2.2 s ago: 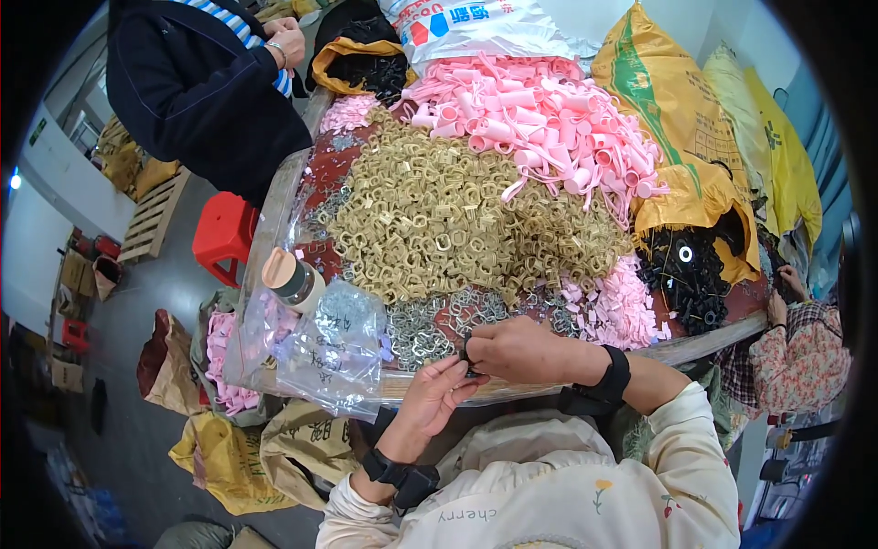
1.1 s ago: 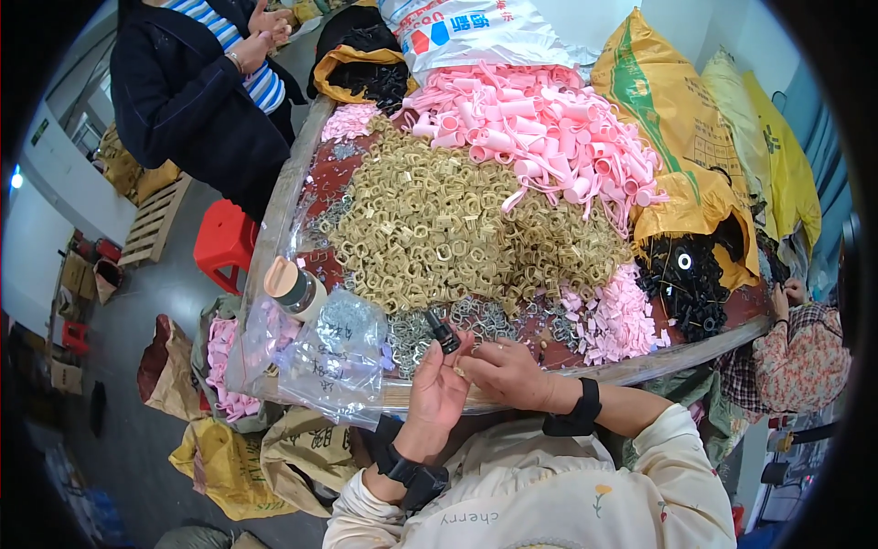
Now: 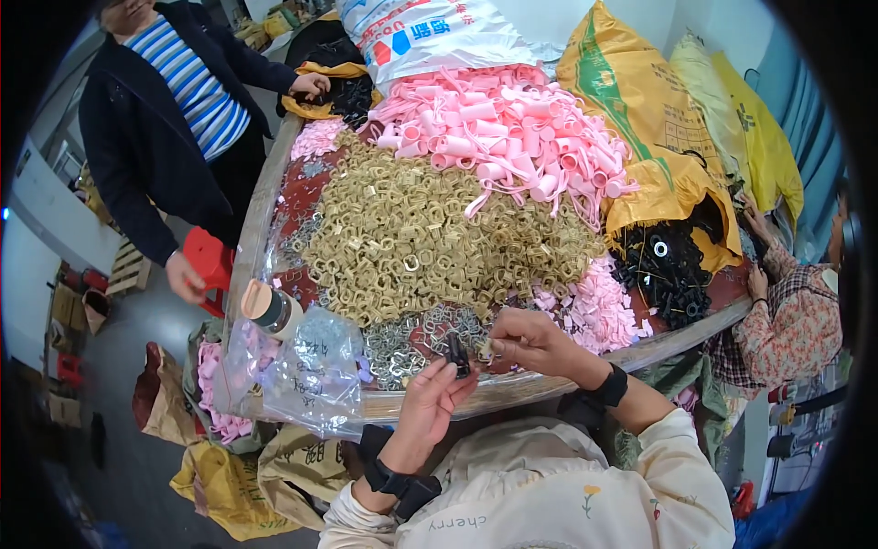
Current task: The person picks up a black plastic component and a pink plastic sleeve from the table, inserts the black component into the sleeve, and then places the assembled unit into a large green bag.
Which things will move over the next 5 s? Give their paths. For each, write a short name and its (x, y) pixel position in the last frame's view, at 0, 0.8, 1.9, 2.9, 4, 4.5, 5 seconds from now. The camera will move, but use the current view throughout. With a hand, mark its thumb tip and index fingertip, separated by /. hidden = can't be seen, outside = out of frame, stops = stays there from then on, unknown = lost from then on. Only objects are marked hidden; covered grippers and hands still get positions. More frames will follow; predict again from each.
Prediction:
black plastic component: (458, 355) (474, 365) (467, 363) (470, 353) (471, 359) (466, 353) (444, 357)
gold plastic ring clip: (486, 351) (477, 373) (466, 372) (469, 363) (466, 367) (461, 361) (436, 365)
pink plastic sleeve with strap: (545, 187) (545, 187) (545, 187) (545, 187) (545, 187) (545, 191) (547, 242)
left hand: (445, 368)/(459, 357) (460, 375)/(477, 364) (456, 374)/(468, 367) (462, 367)/(472, 359) (459, 365)/(474, 365) (452, 359)/(465, 353) (432, 363)/(440, 351)
right hand: (494, 348)/(495, 342) (485, 373)/(486, 362) (544, 304)/(547, 295) (515, 340)/(500, 330) (512, 286)/(513, 262) (537, 212)/(534, 200) (551, 249)/(554, 234)

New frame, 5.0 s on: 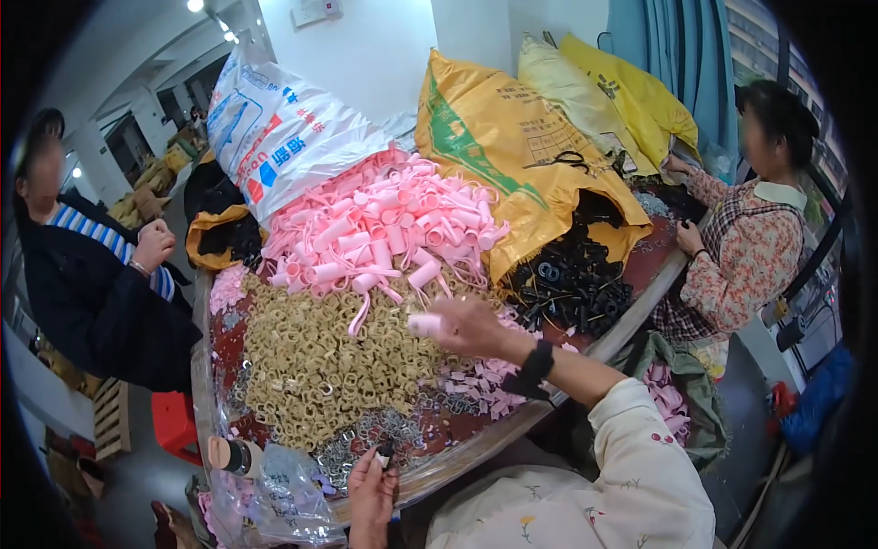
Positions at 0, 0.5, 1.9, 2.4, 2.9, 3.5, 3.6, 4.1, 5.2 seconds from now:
black plastic component: (384, 452) (428, 449) hidden hidden hidden hidden hidden hidden hidden
gold plastic ring clip: (380, 460) (418, 455) hidden hidden hidden hidden hidden hidden hidden
pink plastic sleeve with strap: (428, 325) (452, 433) (542, 413) hidden hidden hidden hidden hidden hidden
black plastic component: hidden hidden hidden hidden (498, 410) (404, 461) (403, 462) (398, 473) (397, 457)
left hand: (375, 460)/(380, 447) (414, 457)/(411, 440) (454, 453)/(450, 432) (448, 447)/(452, 435) (448, 445)/(455, 433) (411, 464)/(414, 453) (412, 466)/(414, 456) (416, 462)/(414, 461) (404, 451)/(411, 449)
right hand: (438, 327)/(437, 313) (468, 438)/(452, 420) (541, 425)/(532, 401) (595, 349)/(592, 333) (506, 419)/(500, 407) (445, 413)/(436, 409) (445, 411)/(439, 407) (419, 463)/(412, 456) (420, 454)/(419, 447)

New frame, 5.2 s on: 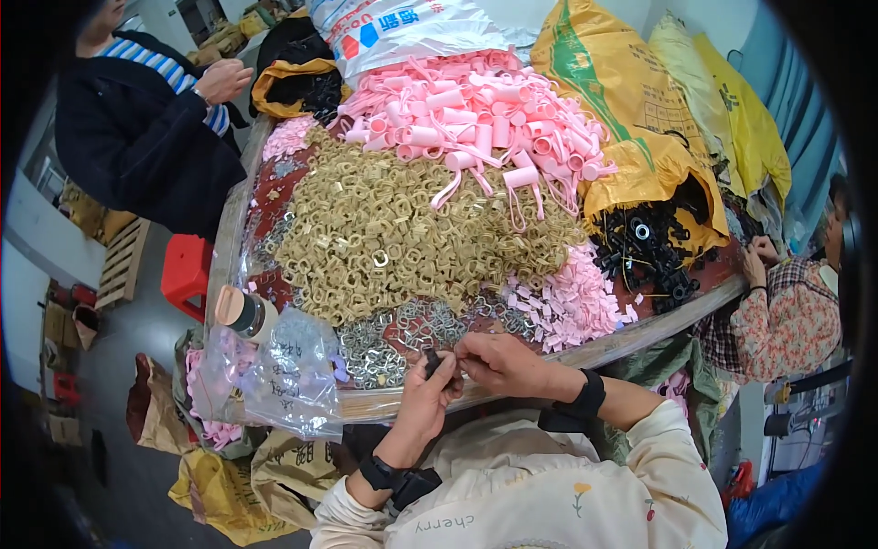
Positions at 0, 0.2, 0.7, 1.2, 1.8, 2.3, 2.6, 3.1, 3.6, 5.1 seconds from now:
black plastic component: (434, 364) (444, 366) (452, 375) (444, 378) (405, 372) (401, 360) (408, 360) (414, 361) (411, 359) (426, 370)
silver metal ring clip: hidden hidden hidden hidden (405, 336) (413, 341) (424, 353) (426, 358) (429, 364) hidden
left hand: (445, 359)/(452, 359) (436, 359)/(452, 347) (437, 371)/(456, 360) (438, 379)/(452, 367) (393, 384)/(408, 371) (391, 376)/(404, 362) (395, 375)/(409, 361) (400, 375)/(418, 361) (396, 372)/(414, 364) (413, 381)/(427, 372)
right hand: (463, 367)/(465, 360) (467, 365)/(468, 358) (467, 383)/(465, 378) (454, 380)/(453, 377) (421, 339)/(421, 330) (425, 345)/(423, 340) (429, 356)/(427, 351) (430, 364)/(432, 365) (438, 367)/(440, 361) (442, 382)/(439, 368)

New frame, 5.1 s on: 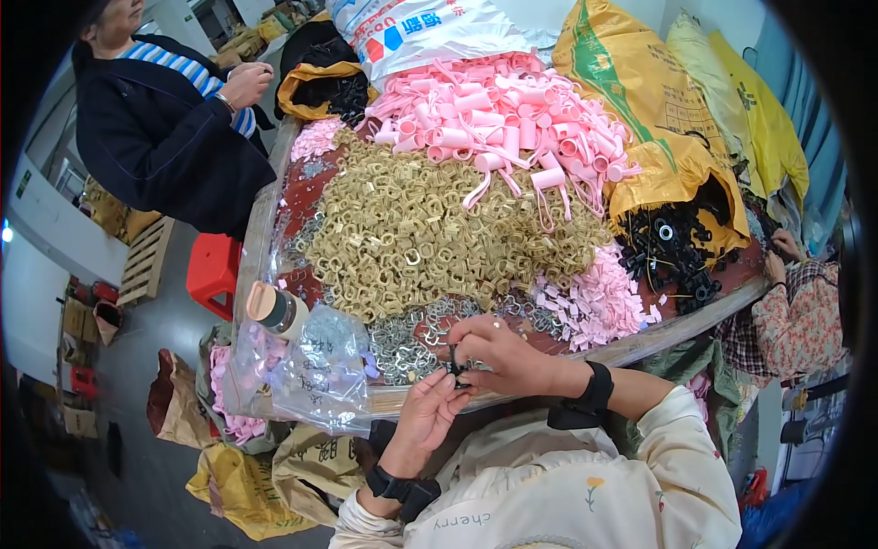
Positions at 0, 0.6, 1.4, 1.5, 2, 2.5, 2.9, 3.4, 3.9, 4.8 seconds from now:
black plastic component: (457, 366) (448, 358) (469, 355) (466, 357) (468, 355) (461, 357) (480, 358) (480, 355) (490, 366) (470, 350)
gold plastic ring clip: hidden (492, 303) (469, 355) (467, 360) (467, 357) (461, 366) (478, 366) (480, 364) (486, 368) (465, 358)
small pink plastic button: hidden hidden hidden hidden hidden hidden hidden (516, 335) (483, 357) (462, 357)
left hand: (444, 377)/(458, 370) (436, 371)/(449, 364) (456, 366)/(470, 354) (452, 367)/(468, 356) (452, 367)/(469, 359) (455, 369)/(467, 359) (470, 370)/(481, 361) (474, 368)/(482, 358) (476, 363)/(490, 359) (459, 353)/(472, 348)
right hand: (473, 379)/(470, 365) (497, 303)/(496, 302) (478, 341)/(469, 347) (474, 346)/(468, 354) (477, 345)/(474, 350) (518, 328)/(517, 315) (544, 303)/(543, 292) (522, 331)/(520, 322) (495, 361)/(494, 350) (529, 196)/(536, 186)

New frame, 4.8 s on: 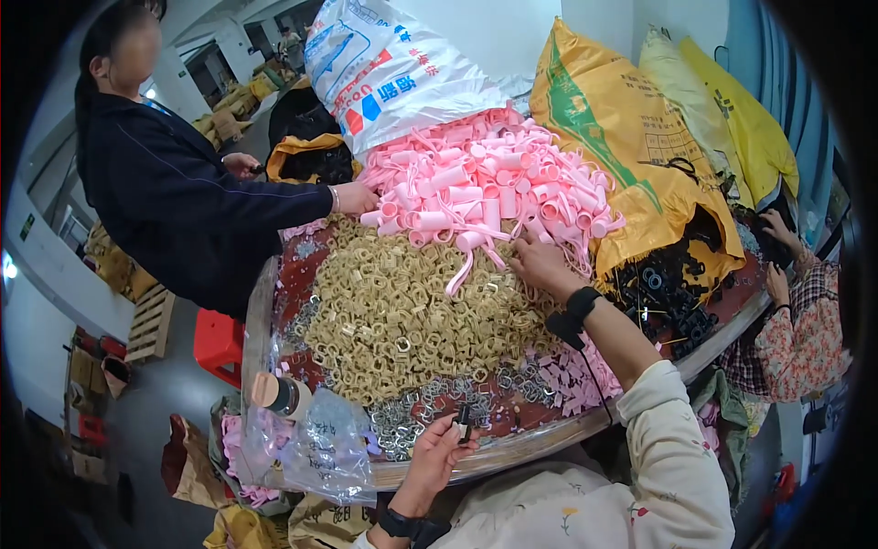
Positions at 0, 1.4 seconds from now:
pink plastic sleeve with strap: (538, 237) (491, 423)
right hand: (513, 260)/(520, 248) (503, 421)/(497, 402)

